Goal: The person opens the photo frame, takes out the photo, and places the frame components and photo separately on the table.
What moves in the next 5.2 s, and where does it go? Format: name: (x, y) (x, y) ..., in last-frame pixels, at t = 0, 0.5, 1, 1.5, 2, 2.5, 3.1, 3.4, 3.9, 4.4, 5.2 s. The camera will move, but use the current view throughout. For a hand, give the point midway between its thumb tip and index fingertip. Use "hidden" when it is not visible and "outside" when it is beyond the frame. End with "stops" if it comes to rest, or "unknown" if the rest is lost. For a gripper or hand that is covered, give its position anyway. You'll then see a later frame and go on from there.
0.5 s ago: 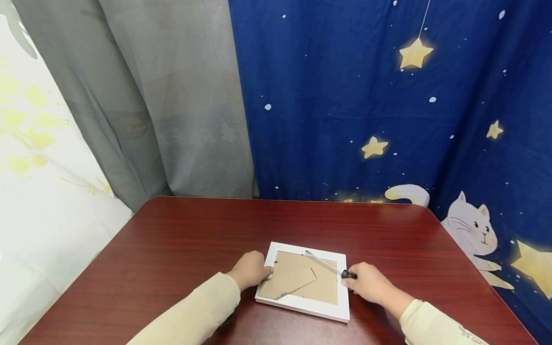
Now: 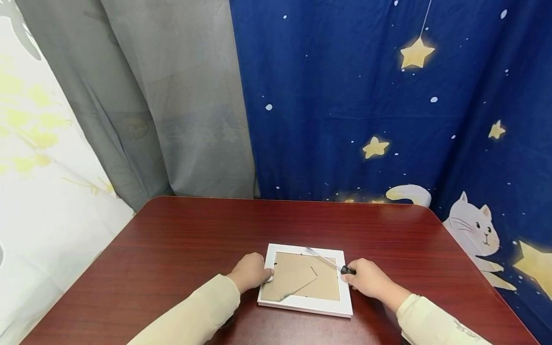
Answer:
screwdriver with black and yellow handle: (341, 268) (338, 265) (337, 265) (337, 266) (339, 267) (337, 270) (327, 269) (318, 266) (311, 262) (309, 258) (297, 250)
right hand: (341, 280) (338, 277) (337, 277) (337, 277) (338, 279) (337, 281) (329, 281) (323, 277) (315, 272) (315, 266) (306, 249)

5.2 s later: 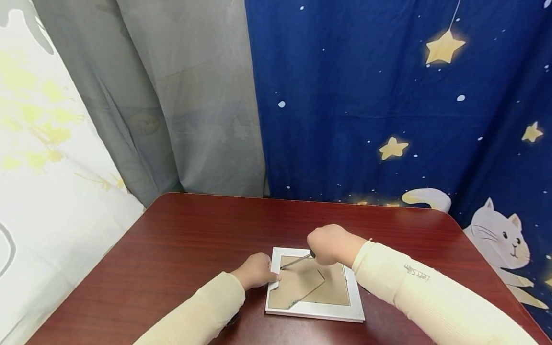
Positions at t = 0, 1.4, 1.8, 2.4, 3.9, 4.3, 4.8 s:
white photo frame: (313, 283) (304, 299) (310, 289) (312, 285) stops
screwdriver with black and yellow handle: (309, 255) hidden hidden (290, 278) (379, 302) (408, 311) (437, 311)
left hand: (269, 280) (272, 269) (268, 279) (268, 280) (276, 272) (282, 276) (290, 281)

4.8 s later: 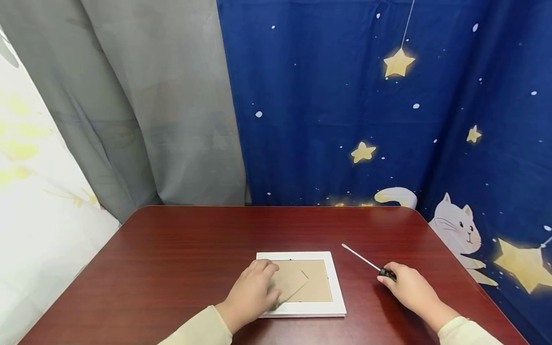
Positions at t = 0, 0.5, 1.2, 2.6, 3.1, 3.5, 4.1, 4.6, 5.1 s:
screwdriver with black and yellow handle: (380, 270) (395, 275) (406, 279) (409, 280) stops
left hand: (274, 280) (278, 284) (279, 286) (272, 281) (265, 279) (261, 279) (257, 282) (255, 284) (254, 285)
right hand: (377, 278) (392, 282) (404, 288) (405, 283) (375, 265) (342, 269) (305, 290) (292, 303) (294, 310)

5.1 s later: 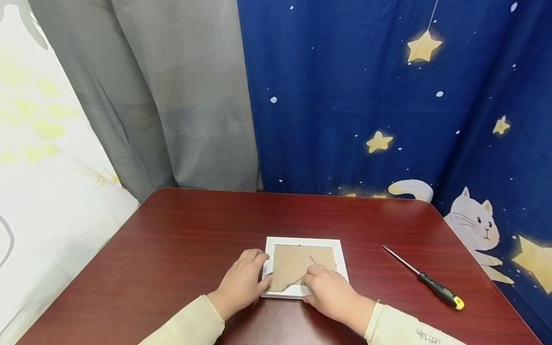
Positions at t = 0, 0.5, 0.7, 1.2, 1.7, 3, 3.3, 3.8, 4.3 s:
white photo frame: (304, 267) (304, 268) (305, 268) (304, 267) (304, 265) (297, 251) (297, 248) (306, 242) (311, 234)
left hand: (264, 269) (264, 270) (264, 270) (268, 272) (275, 280) (273, 259) (274, 251) (276, 243) (274, 238)
right hand: (301, 295) (306, 296) (307, 296) (306, 294) (302, 289) (302, 259) (304, 253) (314, 251) (322, 258)

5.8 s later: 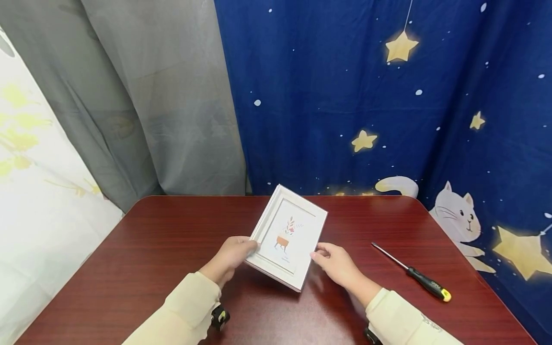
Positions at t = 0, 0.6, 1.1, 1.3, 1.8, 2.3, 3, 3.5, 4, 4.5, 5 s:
white photo frame: (287, 237) (288, 244) (288, 251) (289, 253) (289, 256) (289, 258) stops
left hand: (254, 251) (258, 259) (262, 265) (263, 267) (265, 269) (265, 272) (259, 280) (253, 280) (252, 282) (252, 276) (253, 277)
right hand: (309, 251) (307, 254) (308, 262) (309, 264) (311, 266) (311, 264) (311, 262) (310, 262) (310, 261) (311, 264) (310, 274)

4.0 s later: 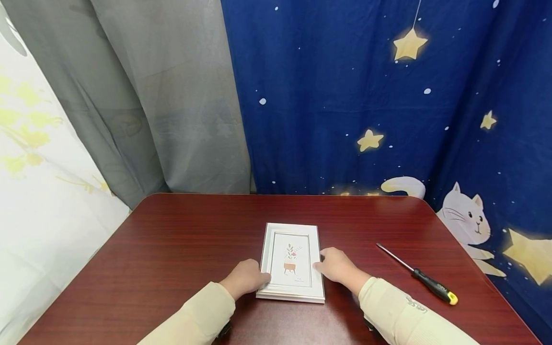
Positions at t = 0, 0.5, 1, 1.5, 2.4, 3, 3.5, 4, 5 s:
white photo frame: (291, 261) (290, 261) (290, 261) (291, 261) (293, 266) (295, 269) (295, 271) (296, 270) (297, 261)
right hand: (314, 261) (314, 264) (313, 274) (313, 276) (317, 280) (320, 285) (320, 287) (320, 289) (322, 278)

